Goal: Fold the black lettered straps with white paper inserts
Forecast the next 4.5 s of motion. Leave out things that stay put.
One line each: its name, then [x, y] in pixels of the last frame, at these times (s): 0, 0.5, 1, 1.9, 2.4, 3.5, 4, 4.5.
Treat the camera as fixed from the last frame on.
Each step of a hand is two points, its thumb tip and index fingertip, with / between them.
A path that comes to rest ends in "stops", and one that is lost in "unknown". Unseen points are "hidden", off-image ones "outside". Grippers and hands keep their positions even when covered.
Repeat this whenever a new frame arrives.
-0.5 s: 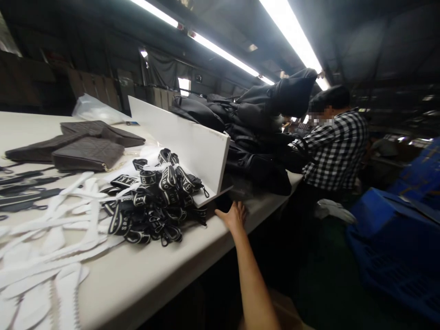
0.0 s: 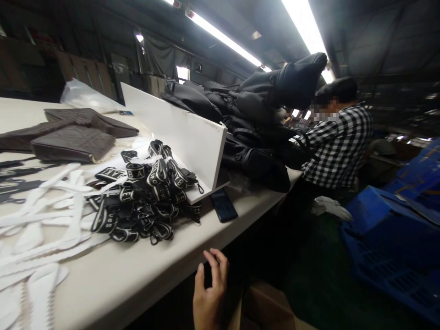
black lettered strap: hidden [152, 288] [157, 216] [118, 216] [101, 168] [94, 218] [181, 243] [147, 244]
right hand: [208, 264]/[207, 251] [163, 307]/[151, 295] [162, 225]/[154, 228] [144, 185]/[127, 190] [95, 169]/[76, 194] [64, 211]/[80, 191] [229, 190]/[229, 182] [176, 195]/[183, 178]

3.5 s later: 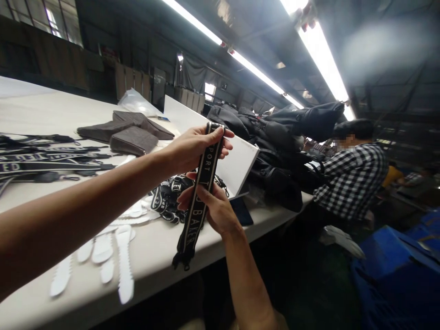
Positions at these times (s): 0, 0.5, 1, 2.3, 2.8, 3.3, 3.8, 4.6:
black lettered strap: [201, 192] [235, 221] [219, 216] [152, 218] [129, 217] [118, 192] [55, 165] outside
right hand: [199, 185]/[190, 177] [269, 193]/[267, 188] [249, 188]/[247, 180] [174, 177]/[170, 185] [157, 172]/[164, 171] [122, 172]/[127, 173] [94, 166]/[105, 156] [87, 225]/[92, 212]

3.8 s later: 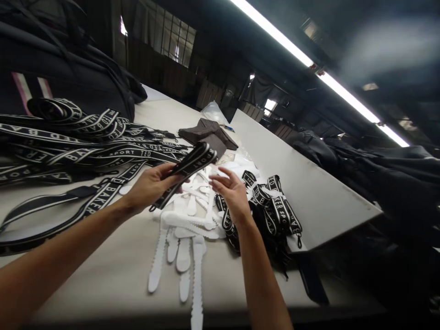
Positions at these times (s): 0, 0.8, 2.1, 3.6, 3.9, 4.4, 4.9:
black lettered strap: [187, 170] [149, 160] [150, 165] [149, 164] [143, 171] [157, 186] [156, 194]
white serrated paper strip: hidden [183, 214] [193, 199] [193, 198] [191, 196] [179, 182] [179, 191]
left hand: [190, 175]/[187, 174] [155, 160]/[156, 162] [157, 165]/[161, 166] [157, 165]/[159, 165] [153, 167]/[153, 168] [170, 177]/[170, 181] [175, 192]/[165, 187]
right hand: [211, 180]/[215, 169] [179, 221]/[183, 209] [197, 202]/[194, 208] [195, 203]/[198, 196] [195, 210]/[195, 208] [178, 198]/[175, 199] [175, 206]/[172, 207]

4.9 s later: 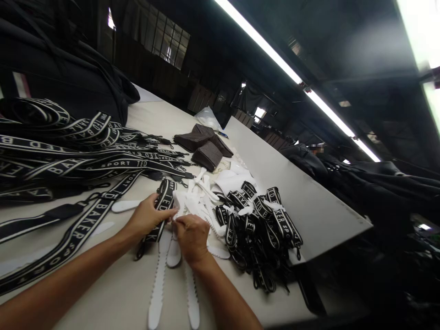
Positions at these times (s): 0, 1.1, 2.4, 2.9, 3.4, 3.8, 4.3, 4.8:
black lettered strap: [158, 213] [154, 213] hidden [169, 201] [152, 181] [189, 218] [187, 207] [193, 225]
white serrated paper strip: [180, 206] [168, 222] [207, 215] [239, 209] [200, 195] [217, 200] [212, 214] [200, 208]
left hand: [179, 210]/[167, 203] [171, 222]/[172, 211] unknown
right hand: [176, 223]/[173, 225] [161, 241]/[152, 245] [216, 204]/[214, 216] [259, 204]/[256, 208] [220, 194]/[222, 195] [223, 199]/[220, 202] [214, 204]/[215, 206] [197, 215]/[198, 215]

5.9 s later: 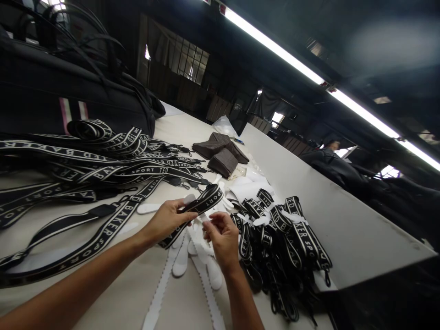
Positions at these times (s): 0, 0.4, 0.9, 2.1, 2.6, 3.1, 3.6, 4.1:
black lettered strap: [192, 214] [199, 215] [207, 219] [197, 236] [195, 241] stops
white serrated paper strip: [201, 217] [198, 227] [203, 222] [203, 221] [208, 219] [202, 221] [204, 223] [201, 219]
left hand: [200, 215]/[198, 215] [198, 220]/[205, 214] [203, 227]/[204, 218] [202, 221]/[204, 226] [200, 226]/[204, 220] [204, 218]/[201, 224] [205, 219]/[203, 223] [201, 216]/[200, 221]
right hand: [204, 221]/[208, 220] [201, 224]/[199, 222] [210, 220]/[208, 222] [204, 221]/[204, 227] [205, 221]/[208, 218] [210, 222]/[205, 222] [208, 222]/[205, 223] [205, 213]/[202, 228]

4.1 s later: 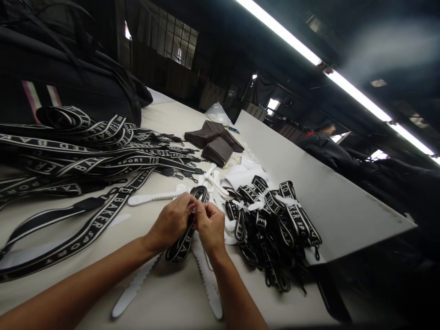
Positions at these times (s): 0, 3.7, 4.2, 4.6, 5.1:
black lettered strap: [107, 215] hidden hidden hidden outside

